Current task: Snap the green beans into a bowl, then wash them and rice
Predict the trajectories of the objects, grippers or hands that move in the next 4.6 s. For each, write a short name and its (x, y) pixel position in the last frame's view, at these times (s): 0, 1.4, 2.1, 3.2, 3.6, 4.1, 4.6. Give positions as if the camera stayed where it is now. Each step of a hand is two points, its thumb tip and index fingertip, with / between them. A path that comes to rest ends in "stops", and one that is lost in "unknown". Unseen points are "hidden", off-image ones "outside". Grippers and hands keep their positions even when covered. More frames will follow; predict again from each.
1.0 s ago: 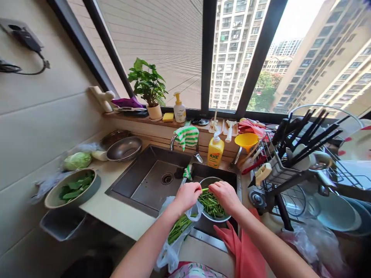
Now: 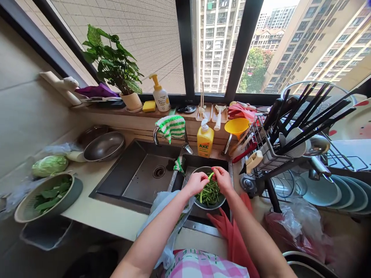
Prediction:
translucent plastic bag of green beans: (167, 224) (167, 224) (167, 224) (152, 225) (156, 229) (155, 233) (152, 244)
single green bean stalk: (210, 176) (201, 176) (208, 183) hidden hidden hidden hidden
left hand: (207, 180)/(207, 182) (202, 179)/(200, 181) (206, 184)/(208, 183) (126, 237)/(133, 232) (161, 262)/(168, 258) (147, 269)/(150, 262) (153, 270)/(153, 258)
right hand: (213, 169)/(210, 170) (207, 175)/(206, 179) (210, 176)/(209, 181) (174, 196)/(178, 203) (178, 203)/(181, 207) (182, 225)/(185, 226) (171, 233)/(172, 234)

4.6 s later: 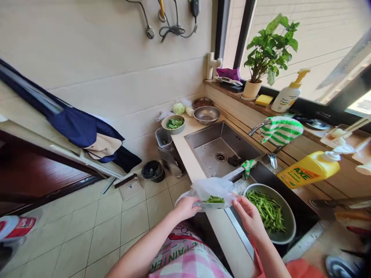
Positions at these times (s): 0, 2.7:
left hand: (202, 207)/(202, 201) (230, 195)/(230, 193)
right hand: (235, 203)/(231, 204) (262, 233)/(258, 234)

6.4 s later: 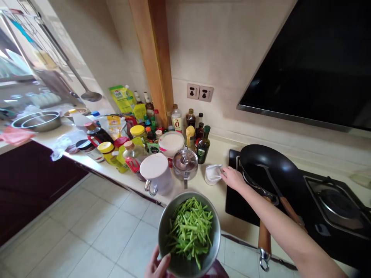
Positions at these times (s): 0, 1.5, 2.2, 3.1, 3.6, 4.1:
metal bowl of snapped green beans: (190, 234) (201, 214) (198, 219) (201, 216) (190, 234) (188, 225)
small white spoon: (217, 175) (216, 190) (216, 175) (217, 191) (218, 175) (218, 177)
left hand: (174, 251)/(166, 239) (189, 230)/(177, 218) (187, 235)/(175, 225) (189, 232)/(178, 220) (169, 252)/(170, 237) (171, 244)/(165, 230)
right hand: (220, 175)/(221, 174) (226, 188)/(228, 191) (221, 175)/(220, 178) (228, 192)/(227, 193) (223, 173)/(223, 176) (223, 173)/(224, 177)

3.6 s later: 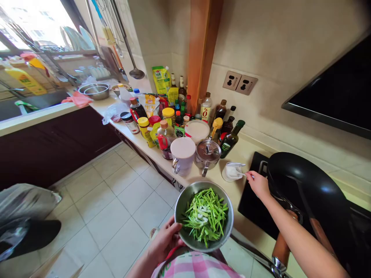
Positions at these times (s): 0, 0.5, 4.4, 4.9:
metal bowl of snapped green beans: (204, 216) (203, 209) outside outside
chrome faucet handle: hidden hidden outside (6, 88)
left hand: (185, 224)/(184, 212) (188, 218)/(181, 205) unknown
right hand: (246, 173)/(245, 175) (246, 172)/(245, 176) (10, 90)/(8, 86) (14, 89)/(14, 90)

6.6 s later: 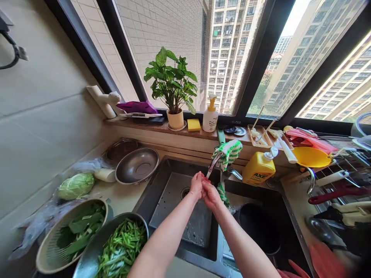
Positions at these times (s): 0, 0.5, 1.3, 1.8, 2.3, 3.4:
chrome faucet handle: (237, 175) (237, 175) (237, 175) (237, 175) (233, 172) (250, 192)
left hand: (202, 170)/(204, 175) (207, 178)/(210, 180) (208, 178)/(210, 179) unknown
right hand: (203, 181)/(203, 178) (207, 180)/(208, 182) (210, 179)/(213, 182) (203, 179)/(200, 175) (230, 184)/(232, 174) (225, 222)/(224, 223)

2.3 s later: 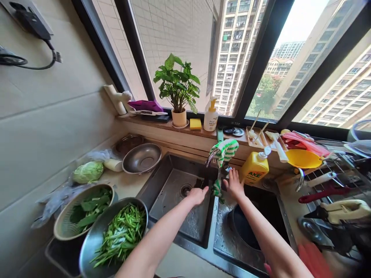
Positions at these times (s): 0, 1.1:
chrome faucet handle: (230, 170) (239, 183)
right hand: (226, 181)/(228, 172) (215, 208)/(215, 210)

